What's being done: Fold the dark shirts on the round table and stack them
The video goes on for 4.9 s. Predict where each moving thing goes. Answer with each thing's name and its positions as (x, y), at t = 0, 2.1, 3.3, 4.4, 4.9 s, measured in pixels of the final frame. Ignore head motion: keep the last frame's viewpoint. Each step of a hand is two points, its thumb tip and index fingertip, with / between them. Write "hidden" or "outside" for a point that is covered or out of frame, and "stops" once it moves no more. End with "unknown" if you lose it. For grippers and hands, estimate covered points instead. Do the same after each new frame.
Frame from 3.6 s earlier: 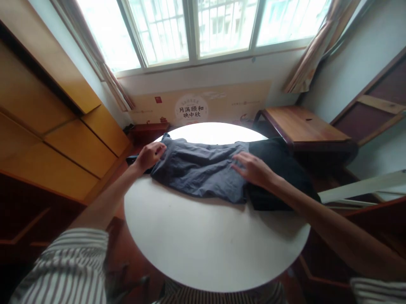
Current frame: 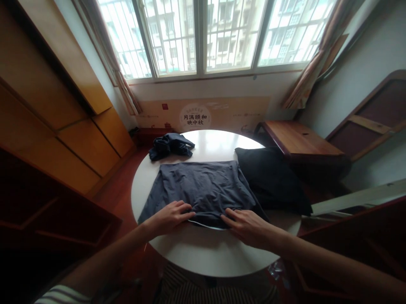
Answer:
left hand: (189, 225)/(195, 219) (189, 167)/(190, 163) (164, 226)/(165, 226) (187, 155)/(185, 155) (177, 130)/(178, 128)

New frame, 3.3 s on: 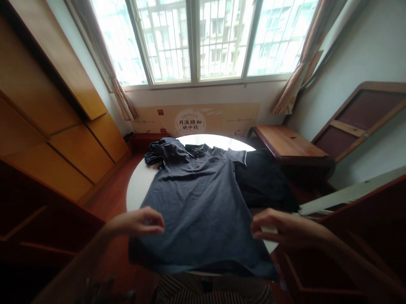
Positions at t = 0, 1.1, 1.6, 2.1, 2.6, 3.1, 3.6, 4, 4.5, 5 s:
dark gray polo shirt with white trim: (200, 198) (198, 200) (198, 191) (203, 175) (202, 171) (200, 173) (199, 186) (202, 192) stops
left hand: (160, 227)/(161, 228) (182, 158)/(180, 158) (172, 134)/(173, 132) (176, 131)/(174, 129) (177, 198)/(175, 200) (156, 205)/(162, 205) (147, 234)/(152, 239) (198, 176)/(202, 174) (205, 181)/(205, 171) (205, 181)/(205, 172)
right hand: (249, 220)/(250, 224) (215, 158)/(218, 159) (221, 133)/(220, 133) (214, 143)/(219, 132) (240, 205)/(238, 203) (248, 207)/(237, 204) (251, 233)/(254, 238) (231, 147)/(233, 150) (226, 149)/(228, 147) (244, 149)/(246, 146)

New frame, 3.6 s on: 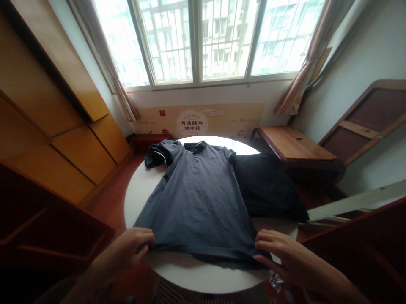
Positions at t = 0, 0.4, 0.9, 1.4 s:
dark gray polo shirt with white trim: (200, 193) (203, 198) stops
left hand: (144, 243)/(149, 249) (199, 181)/(203, 179) (207, 185)/(206, 175) (206, 185)/(206, 176)
right hand: (256, 248)/(259, 253) (234, 150)/(236, 153) (229, 151)/(231, 150) (248, 153)/(250, 149)

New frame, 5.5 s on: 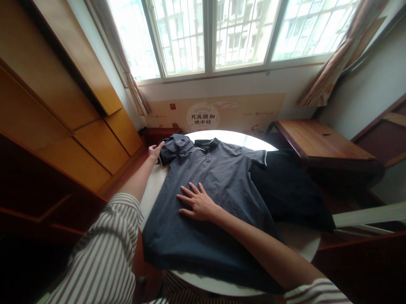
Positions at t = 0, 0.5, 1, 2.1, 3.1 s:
left hand: (164, 143)/(158, 146) (156, 144)/(153, 146) (153, 146)/(149, 146) (149, 260)/(175, 252) (139, 239)/(140, 242)

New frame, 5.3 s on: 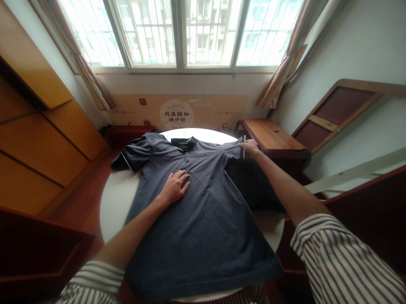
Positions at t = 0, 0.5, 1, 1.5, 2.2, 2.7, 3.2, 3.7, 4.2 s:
dark gray polo shirt with white trim: (193, 198) (193, 198) (194, 203) (192, 202) (185, 198) (187, 198) (189, 197) (189, 195) (189, 204)
right hand: (238, 145)/(240, 146) (208, 151)/(209, 147) (213, 143)/(218, 145) (206, 142)/(212, 138) (176, 209)/(175, 192) (177, 210)/(175, 193) (177, 210)/(175, 193) (178, 210)/(176, 193) (247, 285)/(227, 245)

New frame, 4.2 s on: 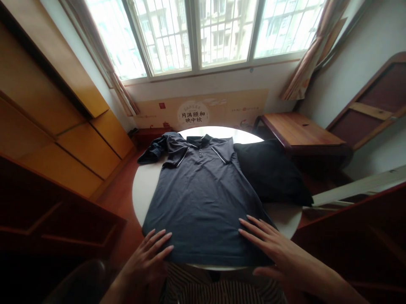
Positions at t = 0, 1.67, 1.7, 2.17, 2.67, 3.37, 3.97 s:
dark gray polo shirt with white trim: (203, 193) (205, 194) (205, 193) (205, 194) (206, 196) (205, 203) (204, 202)
left hand: (165, 262)/(172, 247) (173, 136)/(172, 136) (172, 135)/(171, 135) (169, 126)/(168, 127) unknown

